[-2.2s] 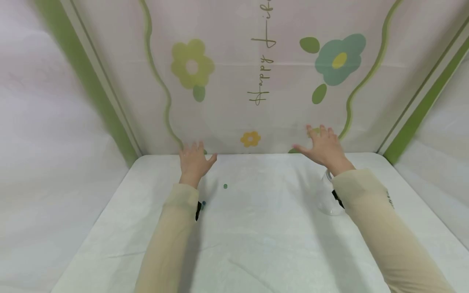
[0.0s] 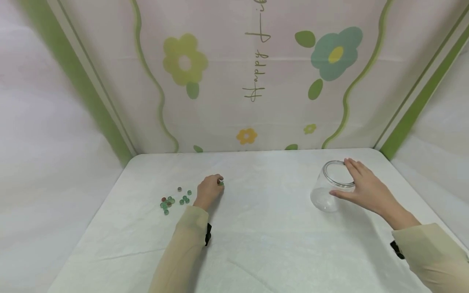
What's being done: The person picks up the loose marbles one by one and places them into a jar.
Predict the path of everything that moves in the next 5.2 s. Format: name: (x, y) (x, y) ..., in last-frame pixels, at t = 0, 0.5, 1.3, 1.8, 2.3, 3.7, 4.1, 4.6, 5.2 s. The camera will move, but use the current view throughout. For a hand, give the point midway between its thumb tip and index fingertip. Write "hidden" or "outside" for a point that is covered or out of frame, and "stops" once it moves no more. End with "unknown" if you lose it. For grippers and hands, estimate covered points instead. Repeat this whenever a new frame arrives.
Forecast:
clear plastic jar: (332, 186) (332, 186) (328, 185) (319, 183) (308, 180) stops
green marble: (221, 183) (222, 182) (222, 182) (220, 182) (222, 179) (293, 163) (305, 164) (306, 165) hidden
left hand: (222, 184) (222, 184) (222, 183) (221, 184) (223, 179) (295, 161) (308, 162) stops
right hand: (341, 178) (341, 178) (336, 176) (326, 174) (314, 171) stops

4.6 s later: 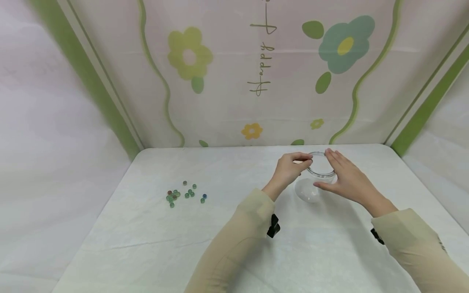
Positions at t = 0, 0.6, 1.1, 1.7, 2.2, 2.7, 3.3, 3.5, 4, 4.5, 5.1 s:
left hand: (314, 159) (312, 160) (296, 160) (261, 158) (220, 156) (185, 170) (180, 178) (181, 180) (182, 181) (183, 181) (186, 177)

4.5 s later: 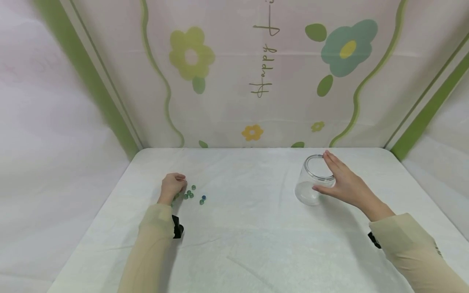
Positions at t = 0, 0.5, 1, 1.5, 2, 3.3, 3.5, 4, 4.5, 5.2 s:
dark purplish marble: (185, 182) (188, 181) (210, 170) (250, 163) (286, 160) hidden hidden hidden hidden hidden
left hand: (183, 182) (186, 177) (208, 167) (249, 161) (286, 158) (309, 161) (301, 159) (266, 154) (225, 159) (189, 176)

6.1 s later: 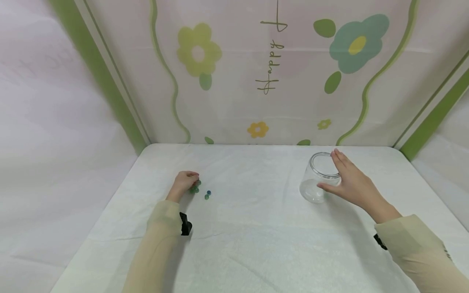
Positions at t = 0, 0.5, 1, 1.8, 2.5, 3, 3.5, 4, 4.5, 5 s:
green marble: (199, 182) (199, 182) (199, 180) (219, 162) (274, 154) (304, 158) (316, 162) (317, 164) (314, 181) (311, 198)
left hand: (196, 177) (198, 180) (197, 178) (218, 159) (274, 150) (305, 154) (317, 158) (319, 161) (313, 158) (288, 152)

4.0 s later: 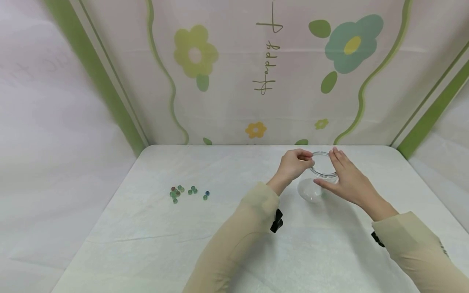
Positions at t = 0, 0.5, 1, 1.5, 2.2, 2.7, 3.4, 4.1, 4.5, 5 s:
green marble: (314, 163) (311, 179) (308, 197) stops
blue marble: (207, 193) (207, 193) (207, 193) (207, 193) (207, 193) (207, 193) (208, 193) (208, 191) (214, 181) (234, 166)
left hand: (316, 160) (310, 157) (285, 151) (250, 150) (208, 171) (207, 185) (207, 190) (208, 186) (213, 178) (233, 163)

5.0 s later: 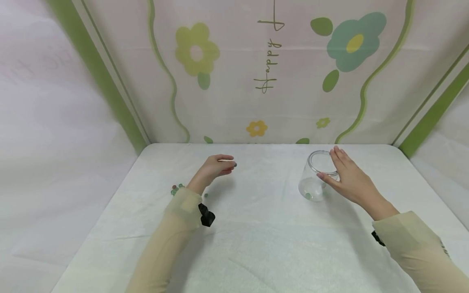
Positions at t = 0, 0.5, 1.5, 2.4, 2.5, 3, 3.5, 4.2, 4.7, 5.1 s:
blue marble: (235, 164) (263, 157) (312, 160) (311, 170) (311, 171) (311, 177) stops
left hand: (234, 162) (263, 153) (314, 156) (314, 158) (312, 158) (283, 158) (250, 161) (211, 179) (204, 189) (206, 193)

